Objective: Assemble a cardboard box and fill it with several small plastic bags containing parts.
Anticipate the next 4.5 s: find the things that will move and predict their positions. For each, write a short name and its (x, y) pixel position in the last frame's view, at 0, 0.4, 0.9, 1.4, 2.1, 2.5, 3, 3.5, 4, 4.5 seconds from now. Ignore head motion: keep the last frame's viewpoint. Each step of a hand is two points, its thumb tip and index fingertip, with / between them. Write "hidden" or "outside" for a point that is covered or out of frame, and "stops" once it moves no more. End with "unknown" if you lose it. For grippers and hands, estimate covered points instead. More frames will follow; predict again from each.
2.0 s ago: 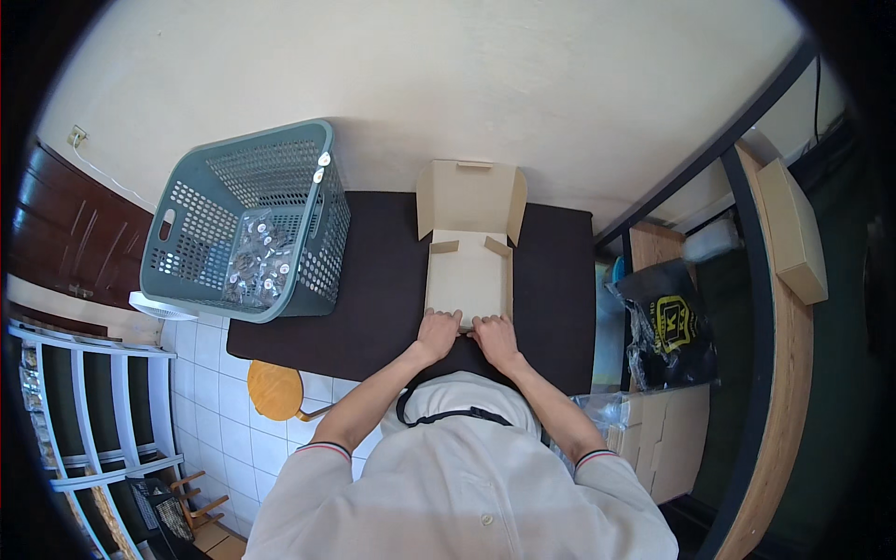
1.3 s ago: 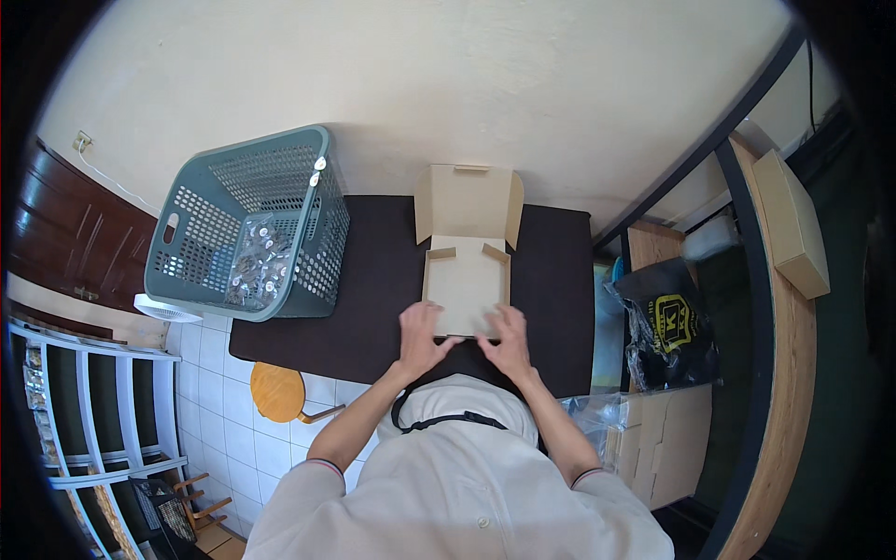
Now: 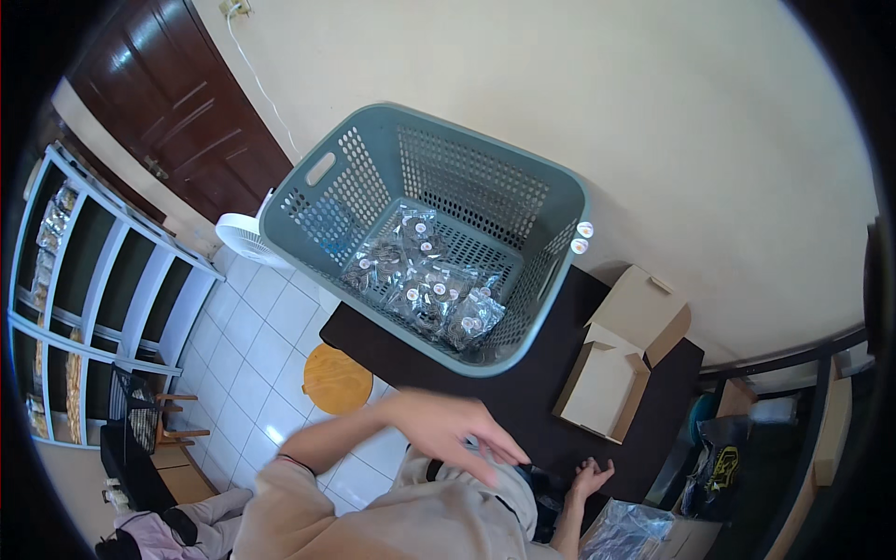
small clear bag of parts: hidden hidden hidden (456, 280) (543, 348) (600, 449) (623, 425) (591, 390) (582, 393) (581, 392)
left hand: (485, 484)/(527, 460) (440, 294)/(423, 283) (467, 270)/(464, 258) (470, 281)/(465, 274) (542, 288)/(526, 292) (582, 400)/(593, 384) (576, 396)/(579, 385) (508, 400)/(510, 394) (510, 400)/(512, 391) (505, 408)/(506, 393)
right hand: (590, 460)/(608, 458) (529, 460)/(544, 447) (512, 499)/(523, 494) (518, 485)/(523, 482) (586, 394)/(609, 361) (595, 413)/(593, 412) (621, 413)/(621, 412) (595, 377)/(594, 377) (580, 393)/(591, 394) (569, 409)/(592, 391)

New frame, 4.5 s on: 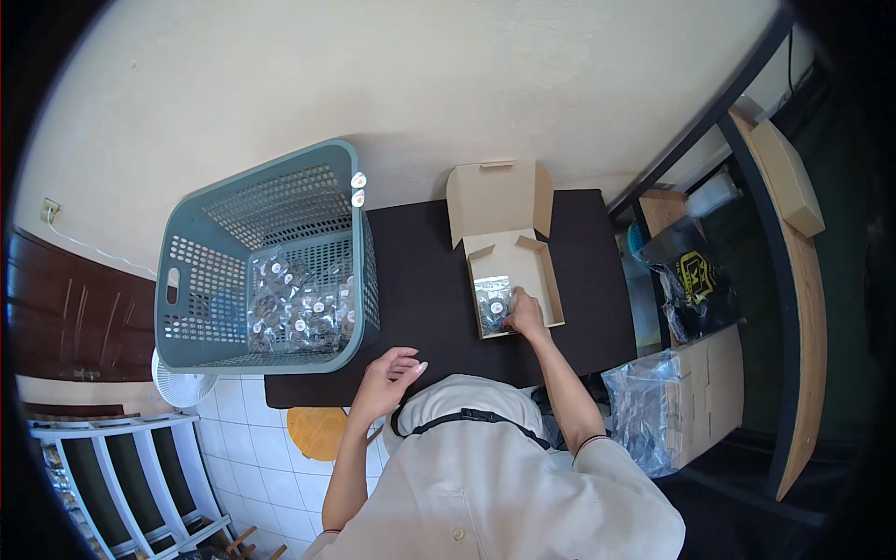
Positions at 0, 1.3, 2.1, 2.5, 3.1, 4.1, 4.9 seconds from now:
small clear bag of parts: hidden hidden (273, 276) (246, 252) (434, 362) (461, 372) (512, 308)
left hand: (419, 368)/(415, 354) (250, 301)/(253, 307) (247, 282)/(246, 287) (219, 234)/(221, 240) (417, 317)/(430, 317) (479, 362)/(476, 352) (480, 343)/(477, 331)
right hand: (504, 323)/(515, 294) (490, 322)/(492, 314) (497, 319)/(497, 312) (485, 294)/(485, 284) (458, 332)/(461, 319) (478, 334)/(477, 325) (546, 271)/(537, 288)

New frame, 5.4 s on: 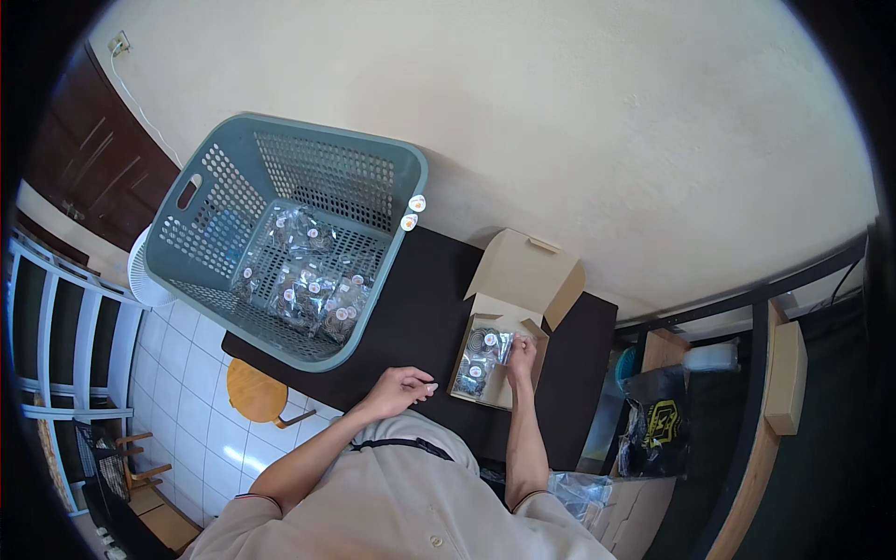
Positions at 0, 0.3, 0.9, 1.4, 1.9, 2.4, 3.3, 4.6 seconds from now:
small clear bag of parts: hidden hidden hidden (285, 233) (300, 226) (307, 237) (454, 440) (522, 360)
left hand: (430, 386)/(432, 382) (425, 379)/(421, 372) (374, 383)/(395, 363) (287, 230)/(279, 236) (291, 215)/(282, 219) (295, 252)/(283, 241) (441, 425)/(453, 410) (433, 388)/(425, 382)
right hand: (519, 333)/(514, 338) (505, 348)/(514, 341) (490, 358)/(493, 348) (517, 382)/(518, 378) (519, 366)/(519, 362) (489, 336)/(499, 313) (490, 439)/(503, 421) (508, 374)/(520, 376)

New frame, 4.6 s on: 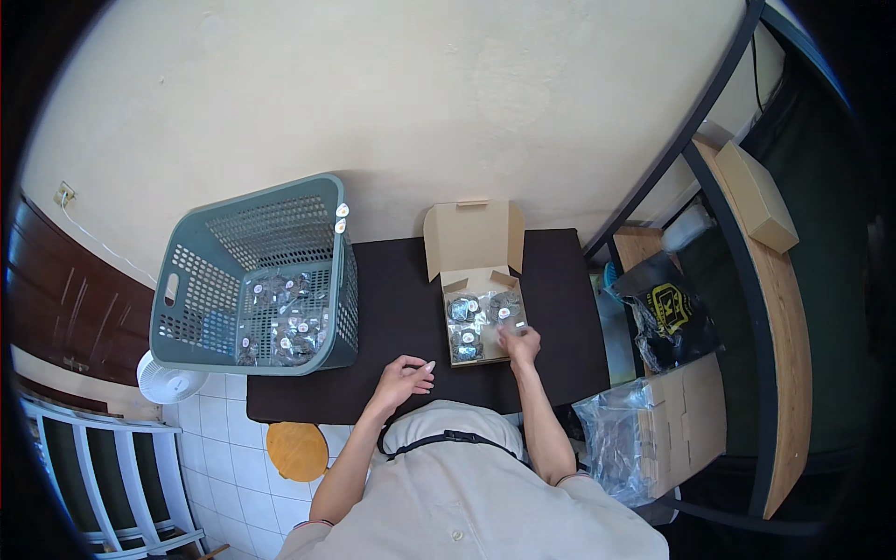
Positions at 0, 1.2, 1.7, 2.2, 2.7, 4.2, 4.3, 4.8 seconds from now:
small clear bag of parts: hidden hidden hidden (291, 328) (285, 261) (488, 333) (491, 335) (482, 337)
left hand: (431, 366)/(425, 366) (481, 356)/(481, 340) (294, 286)/(294, 282) (292, 339)/(287, 327) (262, 277)/(255, 285) (467, 337)/(468, 339) (469, 339)/(470, 340) (481, 355)/(466, 356)
right hand: (501, 332)/(513, 329) (494, 338)/(497, 310) (477, 371)/(476, 366) (486, 396)/(485, 389) (463, 366)/(465, 350) (507, 328)/(514, 311) (508, 329)/(514, 312) (496, 341)/(498, 335)

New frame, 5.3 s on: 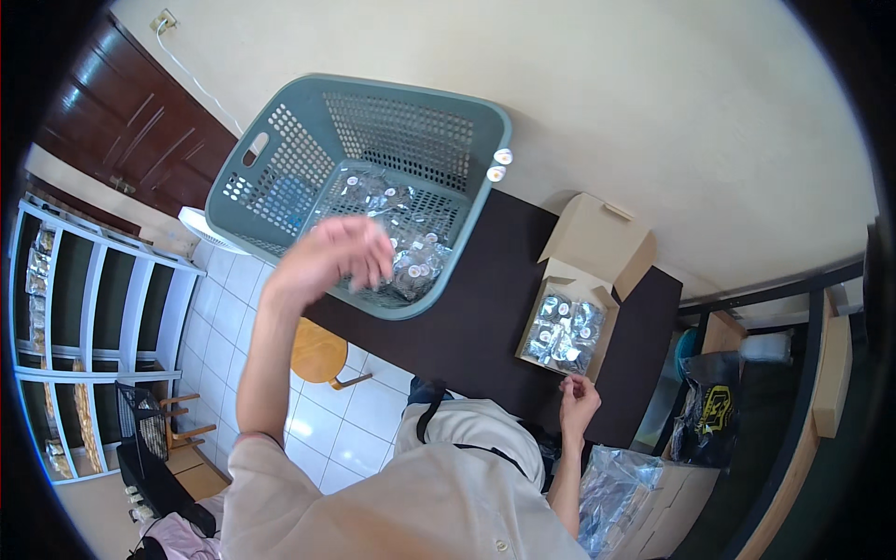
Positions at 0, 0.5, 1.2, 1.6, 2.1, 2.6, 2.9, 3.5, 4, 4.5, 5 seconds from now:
small clear bag of parts: hidden (359, 258) (359, 258) (364, 267) (438, 331) (508, 416) (509, 420) (498, 403) (537, 388) (538, 406) (544, 392)
left hand: (376, 229)/(387, 256) (394, 234)/(378, 229) (383, 244)/(383, 216) (361, 275)/(371, 270) (423, 344)/(452, 306) (514, 386)/(521, 386) (514, 383)/(520, 384) (501, 359)/(496, 366) (488, 374)/(495, 362) (531, 427)/(537, 405) (531, 411)/(534, 394)
right hand: (570, 378)/(569, 377) (540, 403)/(541, 401) (522, 411)/(524, 408) (513, 397)/(515, 395) (499, 353)/(506, 322) (538, 391)/(527, 394) (539, 395)/(527, 404) (515, 394)/(512, 386) (536, 401)/(544, 396) (563, 381)/(575, 359) (551, 367)/(563, 353)

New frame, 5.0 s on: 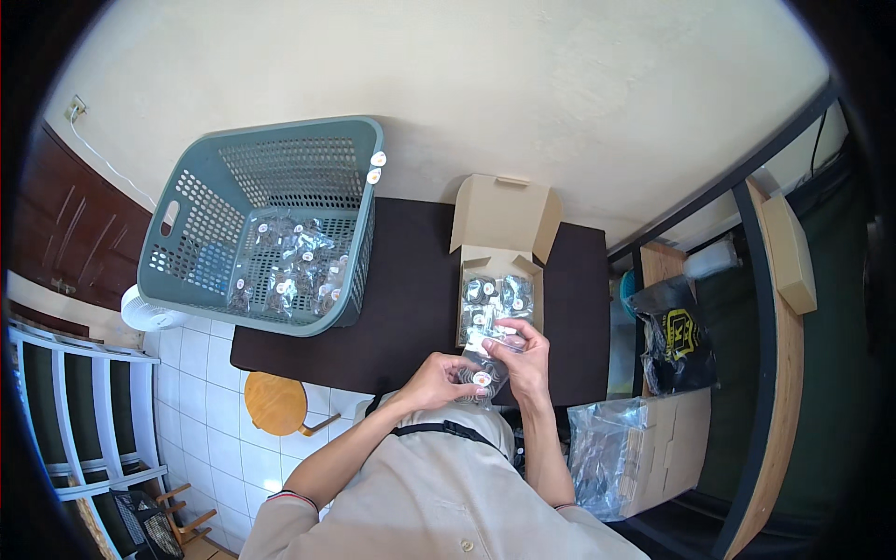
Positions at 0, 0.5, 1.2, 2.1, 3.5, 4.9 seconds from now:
small clear bag of parts: (484, 368) (514, 298) (489, 311) (496, 305) hidden hidden
small clear bag of parts: hidden hidden hidden (335, 274) (506, 356) (496, 311)
left hand: (482, 391)/(480, 375) (446, 365)/(439, 351) (307, 332)/(307, 303) (332, 284)/(334, 277) (483, 372)/(484, 360) (403, 376)/(410, 356)
right hand: (485, 343)/(493, 326) (523, 288)/(520, 284) (486, 325)/(494, 311) (502, 332)/(505, 330) (508, 366)/(510, 358) (502, 310)/(499, 311)

